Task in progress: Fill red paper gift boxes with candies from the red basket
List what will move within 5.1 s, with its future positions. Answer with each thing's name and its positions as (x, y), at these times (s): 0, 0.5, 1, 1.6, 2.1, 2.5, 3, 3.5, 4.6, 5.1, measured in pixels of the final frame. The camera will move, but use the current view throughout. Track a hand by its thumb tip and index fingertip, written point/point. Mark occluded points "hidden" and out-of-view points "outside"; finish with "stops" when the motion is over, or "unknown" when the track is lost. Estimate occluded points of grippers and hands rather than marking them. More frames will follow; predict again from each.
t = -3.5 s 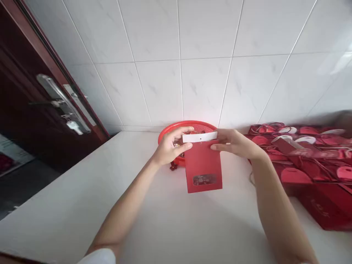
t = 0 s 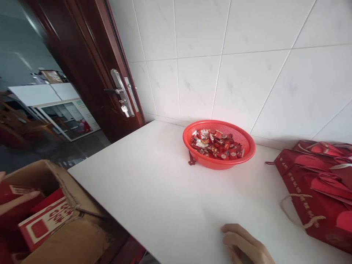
small red gift box with cream label: hidden hidden hidden (233, 194) (228, 191) (223, 189) (215, 189) stops

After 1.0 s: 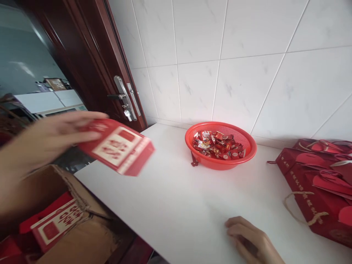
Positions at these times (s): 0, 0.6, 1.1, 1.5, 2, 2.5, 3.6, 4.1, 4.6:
small red gift box with cream label: hidden (237, 192) (232, 190) (227, 188) (219, 188) stops
right hand: (232, 235)/(228, 241) (258, 202)/(250, 192) (255, 202)/(250, 187) (244, 195)/(240, 176) (246, 183)/(237, 176) (266, 145)/(258, 147) (256, 145)/(254, 148) (255, 149)/(256, 151) (254, 143)/(251, 146)

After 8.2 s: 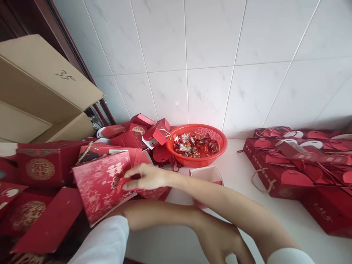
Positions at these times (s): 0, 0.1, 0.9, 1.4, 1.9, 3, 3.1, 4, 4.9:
handful of red wrapped candies: (122, 183) (128, 178) (217, 129) (218, 139) (219, 140) (213, 142) (214, 143) (221, 135) (218, 136)
red floral gift box with gold characters: (103, 186) (105, 182) (96, 191) hidden hidden hidden hidden hidden hidden
left hand: outside outside (200, 148)/(202, 148) (198, 155)/(198, 149) (193, 159)/(198, 154) (179, 184)/(181, 185) (177, 184)/(180, 184) (190, 150)/(194, 151) (195, 156)/(197, 156)
right hand: (118, 193)/(126, 192) (125, 185)/(131, 184) (214, 122)/(214, 125) (218, 132)/(215, 134) (218, 133)/(216, 135) (212, 136)/(212, 138) (214, 137)/(213, 138) (224, 129)/(221, 131) (222, 130)/(219, 133)

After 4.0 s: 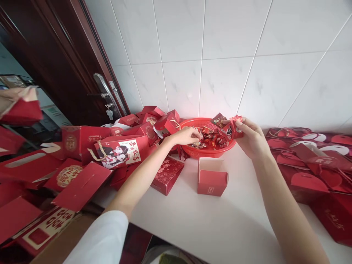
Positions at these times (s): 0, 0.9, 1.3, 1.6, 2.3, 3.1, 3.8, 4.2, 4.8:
handful of red wrapped candies: (231, 127) (227, 127) (226, 129) (225, 130) (225, 130) (226, 131) (227, 133) (228, 138) (216, 157)
small dark wrapped candy: hidden hidden hidden hidden hidden (203, 129) (209, 153) hidden hidden
left hand: (197, 141)/(201, 143) (202, 148)/(203, 149) (200, 138)/(203, 135) (194, 149)/(196, 148) (192, 146)/(197, 142) (203, 132)/(204, 127) (207, 155)/(212, 153) (205, 164)/(207, 169) (212, 179)/(211, 162)
right hand: (235, 121)/(231, 124) (232, 121)/(229, 125) (230, 123)/(227, 127) (229, 123)/(226, 126) (227, 124)/(224, 127) (228, 125)/(226, 128) (229, 132)/(227, 136) (231, 139)/(230, 144) (217, 163)/(221, 171)

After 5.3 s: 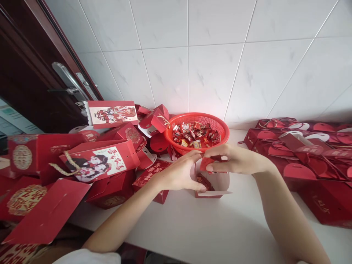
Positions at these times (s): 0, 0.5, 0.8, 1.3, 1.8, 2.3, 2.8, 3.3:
small red gift box with cream label: (212, 181) (211, 181) (210, 180) (207, 173) (209, 173) (210, 175) stops
handful of red wrapped candies: (208, 167) (212, 174) (207, 171) (207, 171) (207, 171) (207, 171) hidden hidden
left hand: (207, 190)/(210, 157) (204, 189)/(211, 159) (202, 187)/(207, 154) (200, 178)/(205, 150) (204, 181)/(207, 154) (205, 176)/(206, 156) (202, 175)/(200, 171) (212, 174)/(211, 153)
right hand: (207, 169)/(209, 173) (213, 164)/(204, 171) (212, 163)/(205, 167) (221, 171)/(217, 165) (225, 171)/(217, 167) (221, 171)/(214, 171) (226, 172)/(223, 170) (217, 173)/(212, 166)

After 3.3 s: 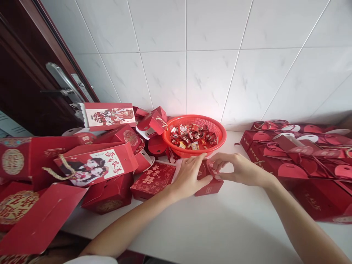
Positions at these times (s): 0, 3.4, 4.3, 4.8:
left hand: (210, 175)/(210, 155) (163, 181)/(169, 175) outside outside

